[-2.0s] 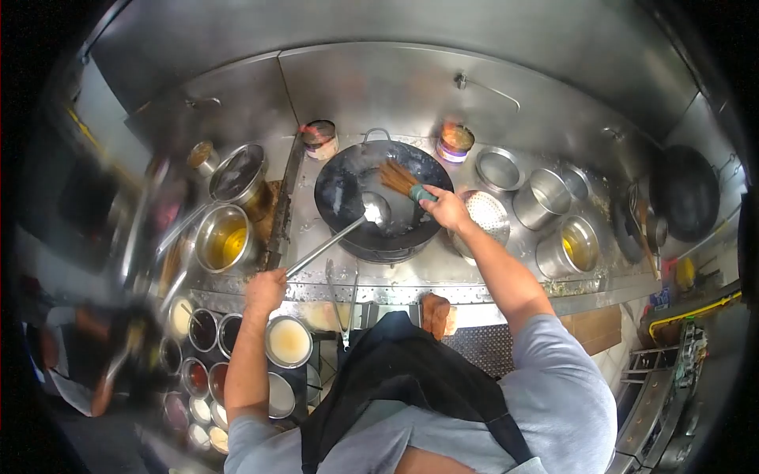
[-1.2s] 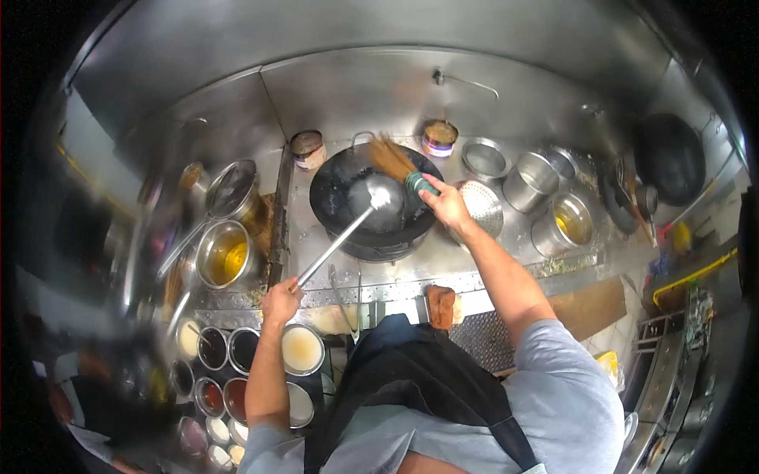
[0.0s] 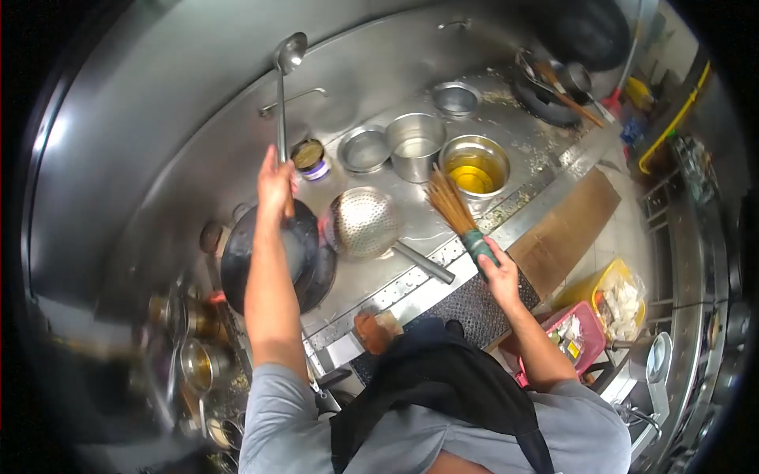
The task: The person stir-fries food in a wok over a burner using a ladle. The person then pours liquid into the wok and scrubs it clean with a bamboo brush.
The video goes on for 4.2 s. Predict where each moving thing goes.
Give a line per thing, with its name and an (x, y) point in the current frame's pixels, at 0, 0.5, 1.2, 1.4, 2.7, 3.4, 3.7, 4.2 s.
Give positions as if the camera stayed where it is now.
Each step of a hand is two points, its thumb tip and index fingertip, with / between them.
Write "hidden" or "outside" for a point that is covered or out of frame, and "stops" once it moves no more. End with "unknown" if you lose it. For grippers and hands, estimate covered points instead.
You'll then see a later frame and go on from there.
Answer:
long metal ladle with wooden grip: (282, 124) (274, 158) (301, 143) (313, 146) (480, 195) stops
bamboo brush with green handle: (460, 218) (515, 207) (526, 214) (537, 221) (246, 296) (268, 246) (265, 269) (245, 281)
thin metal swivel faucet: (296, 96) (296, 118) (298, 105) (291, 104) stops
left hand: (291, 159)/(273, 143) (267, 230)/(255, 205) (295, 197)/(281, 175) (312, 202)/(296, 181) (244, 314)/(242, 294) (275, 267)/(267, 251) (267, 287)/(263, 267) (248, 293)/(246, 278)
right hand: (481, 253)/(484, 236) (531, 246)/(530, 231) (543, 250)/(541, 236) (550, 260)/(549, 244) (276, 325)/(272, 315) (284, 315)/(283, 314) stops

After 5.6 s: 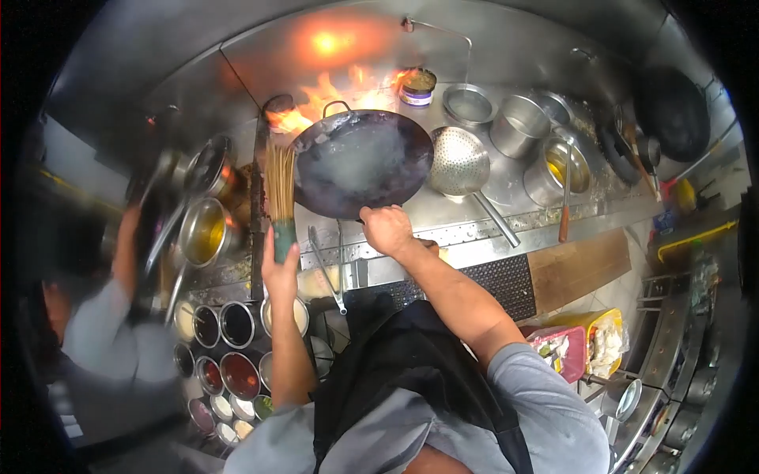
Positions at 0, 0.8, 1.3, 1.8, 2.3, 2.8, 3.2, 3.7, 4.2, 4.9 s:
bamboo brush with green handle: (281, 199) (291, 269) (290, 246) (298, 245) (302, 255) stops
left hand: (296, 244)/(271, 225) (318, 326)/(292, 307) (307, 272)/(287, 259) (315, 276)/(304, 259) (361, 358)/(355, 351) (376, 393)/(371, 389) (379, 386)/(375, 383) (380, 401)/(376, 400) (384, 415)/(387, 414) (358, 382)/(357, 377)
right hand: (370, 220)/(369, 219) (371, 237)/(384, 235) (370, 202)/(380, 204) (348, 218)/(352, 215) (372, 296)/(370, 294) (414, 266)/(411, 267) (416, 270)/(412, 272) (430, 279)/(428, 282) (446, 297)/(447, 291) (562, 200)/(579, 192)

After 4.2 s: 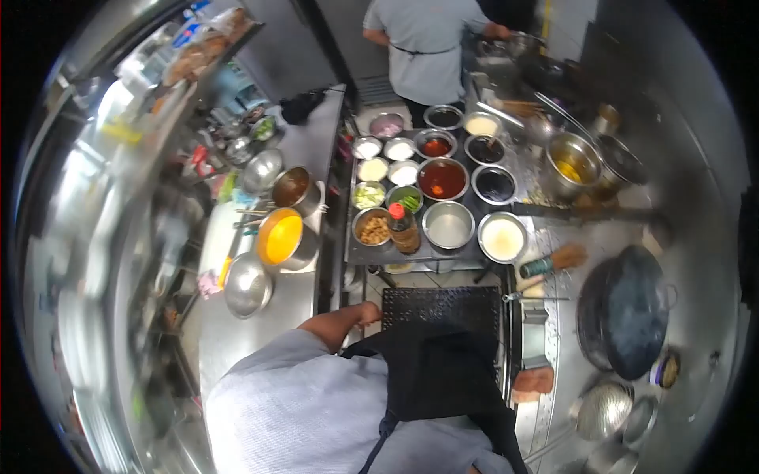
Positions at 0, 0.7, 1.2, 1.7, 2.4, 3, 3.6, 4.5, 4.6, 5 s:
long metal ladle with wooden grip: hidden hidden outside (613, 458) (630, 433) (625, 443) (638, 461) (634, 415) (637, 429) (626, 446)
left hand: (379, 317)/(378, 319) (427, 300)/(430, 299) (411, 339)/(410, 339) (453, 324)/(454, 326) (417, 347)/(425, 345) (447, 332)/(443, 336) (603, 348)/(612, 342) (497, 343)/(503, 341) (457, 339)/(458, 337) (408, 341)/(408, 336)
right hand: (484, 393)/(488, 394) outside outside (602, 461)/(601, 460) (616, 435)/(614, 431) (615, 444)/(613, 445) outside/(629, 470) (598, 451)/(608, 439) (602, 454)/(614, 445) (612, 448)/(611, 449)

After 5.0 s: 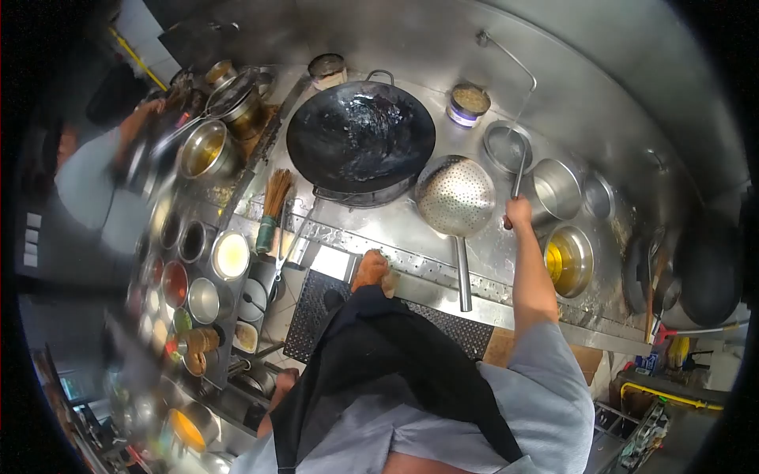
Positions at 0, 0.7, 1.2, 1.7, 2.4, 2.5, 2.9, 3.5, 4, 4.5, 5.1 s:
long metal ladle with wooden grip: (519, 178) (519, 174) (449, 196) (536, 149) (551, 284) (549, 282) (529, 293) stops
left hand: (300, 370)/(297, 368) (299, 346)/(302, 346) (303, 335)/(307, 334) (308, 351)/(312, 350) (303, 353)/(307, 354) (293, 354)/(297, 354) (282, 393)/(284, 394) (267, 394)/(272, 394) (267, 386)/(272, 389) (304, 397)/(301, 393) (284, 393)/(289, 394)
right hand: (512, 196)/(513, 196) (547, 199)/(528, 189) (498, 232)/(478, 222) (536, 203)/(536, 180) (521, 273)/(517, 280) (524, 270)/(519, 276) (451, 281)/(473, 276) (317, 335)/(321, 328) (330, 319)/(336, 312) (305, 309)/(310, 302) (325, 302)/(330, 296)

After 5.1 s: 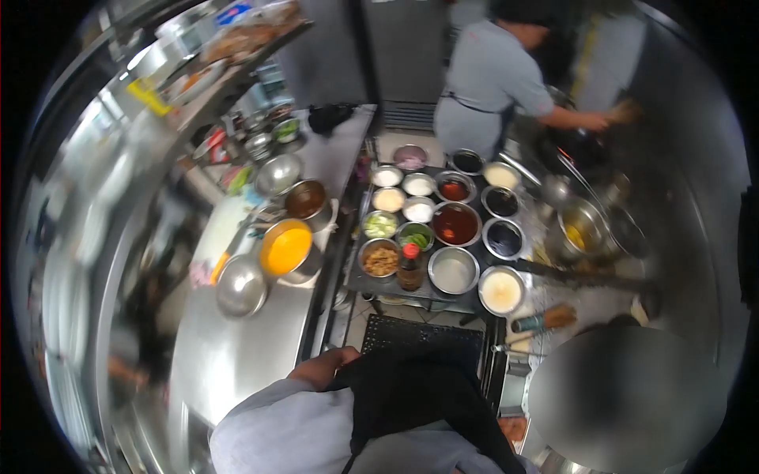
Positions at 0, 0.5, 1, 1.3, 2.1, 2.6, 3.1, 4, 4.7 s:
left hand: (365, 362)/(360, 363) (393, 326)/(390, 326) (376, 322)/(380, 324) (386, 324)/(381, 323) (374, 324)/(375, 320) (374, 322)/(375, 317) (372, 321)/(373, 319) (371, 321)/(373, 320) (373, 328)/(375, 323)
right hand: (467, 385)/(469, 385) (415, 429)/(418, 431) (367, 416)/(371, 419) (374, 420)/(378, 421) unknown

